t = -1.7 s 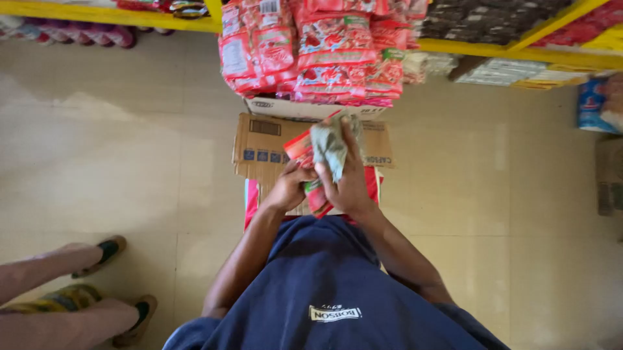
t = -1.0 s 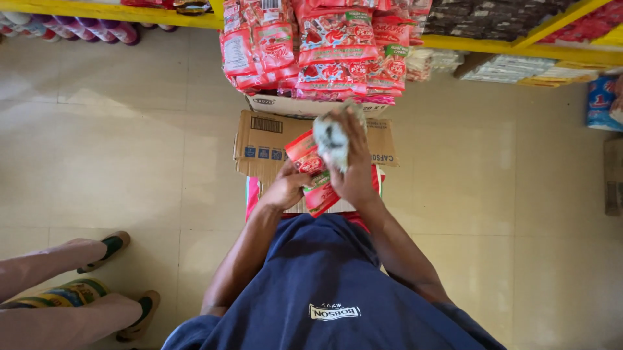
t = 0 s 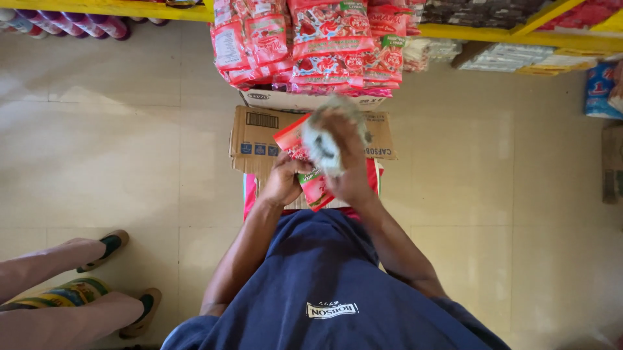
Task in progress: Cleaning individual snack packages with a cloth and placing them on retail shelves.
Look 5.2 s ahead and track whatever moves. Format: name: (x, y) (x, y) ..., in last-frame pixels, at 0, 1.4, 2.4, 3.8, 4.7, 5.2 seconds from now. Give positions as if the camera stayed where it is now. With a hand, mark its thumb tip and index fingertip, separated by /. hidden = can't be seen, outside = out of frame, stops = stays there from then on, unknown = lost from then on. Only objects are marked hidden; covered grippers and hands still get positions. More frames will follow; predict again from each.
red Monami candy packet: (311, 158) (308, 133) (305, 138) (317, 155) (302, 143) (311, 131)
grey-green cleaning cloth: (331, 134) (310, 164) (366, 138) (373, 115) (356, 131) (348, 146)
left hand: (305, 169)/(309, 148) (261, 121)/(300, 117) (254, 134)/(289, 123) (298, 170)/(299, 153) (285, 163)/(292, 141) (304, 161)/(302, 141)
right hand: (326, 171)/(325, 123) (305, 199)/(287, 160) (348, 145)/(355, 124) (355, 114)/(363, 105) (339, 147)/(338, 135) (335, 170)/(342, 140)

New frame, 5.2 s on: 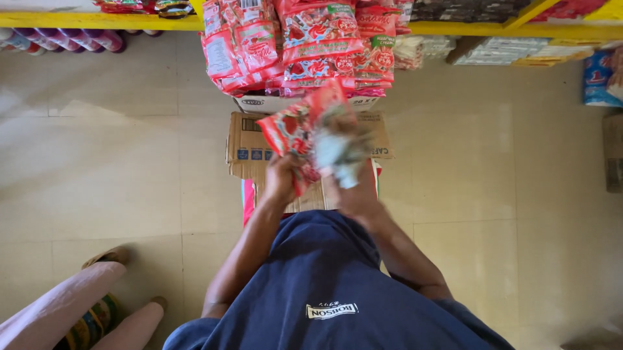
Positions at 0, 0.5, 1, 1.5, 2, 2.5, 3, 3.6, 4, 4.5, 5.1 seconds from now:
red Monami candy packet: (305, 134) (296, 142) (308, 145) (310, 148) (305, 153) (294, 130) (327, 145) (325, 177) (324, 153) (323, 178) (314, 166)
grey-green cleaning cloth: (340, 148) (343, 129) (343, 143) (319, 143) (336, 112) (374, 138) (312, 143) (341, 128) (323, 150) (331, 133) (316, 143)
left hand: (299, 164)/(297, 145) (285, 164)/(286, 144) (303, 167)/(300, 149) (298, 176)/(299, 156) (297, 172)/(298, 157) (278, 158)/(281, 133) (311, 169)/(316, 149) (292, 195)/(304, 179) (307, 174)/(313, 153) (291, 190)/(303, 174) (303, 178)/(311, 161)
right hand: (328, 172)/(334, 142) (332, 146)/(330, 138) (334, 182)/(345, 137) (300, 165)/(298, 125) (322, 135)/(329, 112) (372, 136)/(368, 138) (299, 171)/(288, 135) (347, 126)/(354, 139) (314, 171)/(302, 137) (334, 132)/(341, 153) (311, 156)/(300, 127)

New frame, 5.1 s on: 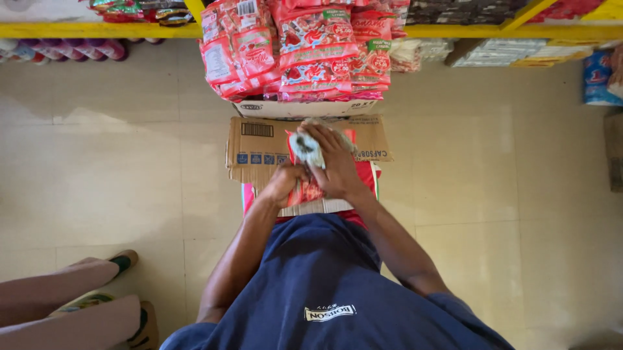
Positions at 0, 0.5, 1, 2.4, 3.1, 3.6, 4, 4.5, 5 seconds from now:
red Monami candy packet: (313, 169) (302, 156) (302, 152) (288, 144) (312, 136) (302, 152) (284, 141) (298, 130) (302, 135)
grey-green cleaning cloth: (313, 146) (373, 133) (320, 131) (334, 141) (324, 157) (320, 135) (344, 151) (332, 148) (333, 152)
left hand: (303, 181)/(311, 164) (276, 176)/(285, 158) (292, 176)/(290, 157) (281, 168)/(278, 148) (302, 171)/(300, 152) (293, 179)/(290, 160) (273, 166)/(274, 145) (286, 153)/(292, 135) (282, 160)/(292, 142)
right hand: (309, 159)/(297, 130) (380, 116)/(380, 126) (314, 148)/(309, 109) (331, 152)/(330, 144) (312, 157)/(321, 131) (315, 163)/(307, 116) (333, 159)/(336, 156) (328, 188)/(316, 136) (316, 194)/(322, 138)

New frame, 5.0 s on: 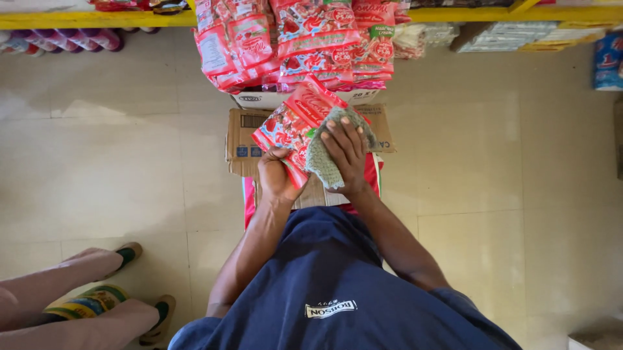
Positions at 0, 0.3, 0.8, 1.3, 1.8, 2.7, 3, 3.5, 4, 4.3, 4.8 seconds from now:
red Monami candy packet: (302, 128) (300, 124) (311, 155) (292, 140) (324, 146) (323, 173) (315, 145) (317, 163) (319, 155) (323, 168) (312, 134)
grey-green cleaning cloth: (334, 147) (370, 137) (329, 118) (350, 154) (313, 148) (314, 146) (312, 172) (315, 145) (315, 157) (329, 120) (318, 153)
left hand: (282, 155)/(292, 136) (279, 152)/(286, 135) (310, 174)/(309, 156) (278, 165)/(279, 142) (310, 172)/(317, 147) (297, 174)/(316, 156) (271, 127)/(302, 125) (283, 137)/(313, 139) (280, 132)/(309, 135) (286, 149)/(314, 148) (279, 130)/(309, 124)
right hand: (317, 191)/(323, 133) (374, 138)/(368, 139) (327, 140)/(324, 97) (349, 146)/(354, 146) (307, 174)/(288, 143) (309, 172)/(293, 133) (305, 209)/(290, 183) (313, 172)/(303, 152) (314, 189)/(297, 154) (321, 131)/(328, 132) (322, 154)/(312, 135)

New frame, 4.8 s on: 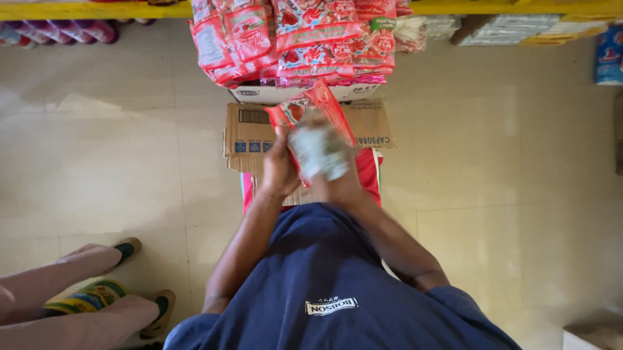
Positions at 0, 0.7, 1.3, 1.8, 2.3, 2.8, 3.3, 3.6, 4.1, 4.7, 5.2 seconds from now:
red Monami candy packet: (311, 128) (285, 130) (316, 123) (321, 154) (320, 164) (310, 135) (313, 139) (313, 135) (316, 129) (317, 143) (309, 148)
grey-green cleaning cloth: (318, 149) (343, 129) (356, 150) (386, 121) (333, 121) (357, 137) (333, 134) (368, 121) (331, 144) (325, 141) (334, 112)
left hand: (278, 124)/(308, 119) (246, 125)/(273, 113) (252, 163)/(291, 119) (308, 163)/(306, 144) (319, 170)/(316, 154) (307, 150)/(305, 137) (312, 155)/(310, 142) (303, 142)/(303, 134) (305, 156)/(307, 137) (303, 168)/(312, 142) (292, 160)/(311, 135)
right hand: (322, 149)/(312, 129) (330, 138)/(328, 145) (352, 124)/(340, 123) (365, 134)/(377, 119) (321, 135)/(337, 116) (344, 150)/(353, 133) (332, 163)/(322, 116) (350, 132)/(350, 129) (314, 175)/(307, 135) (311, 173)/(301, 130) (324, 127)/(324, 103)

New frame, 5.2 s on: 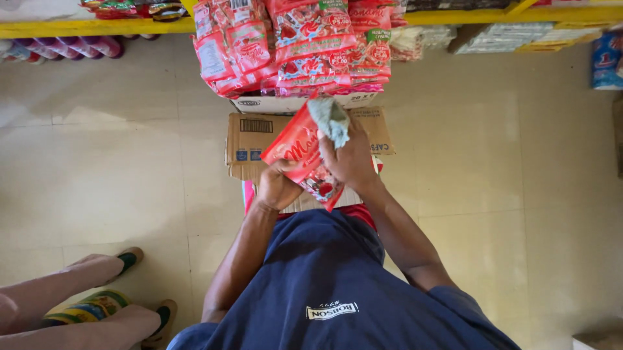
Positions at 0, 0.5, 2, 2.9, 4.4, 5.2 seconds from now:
red Monami candy packet: (308, 156) (299, 142) (299, 161) (299, 150) (280, 131) (285, 131)
grey-green cleaning cloth: (330, 121) (382, 134) (305, 131) (313, 133) (326, 150) (381, 119)
left hand: (291, 167)/(309, 143) (274, 158)/(293, 133) (271, 151)/(297, 141) (271, 139)/(303, 128) (240, 138)/(265, 118) (235, 138)/(260, 120)
right hand: (321, 135)/(321, 112) (367, 143)/(372, 127) (298, 147)/(300, 110) (297, 151)/(292, 128) (311, 168)/(320, 129) (385, 111)/(392, 117)

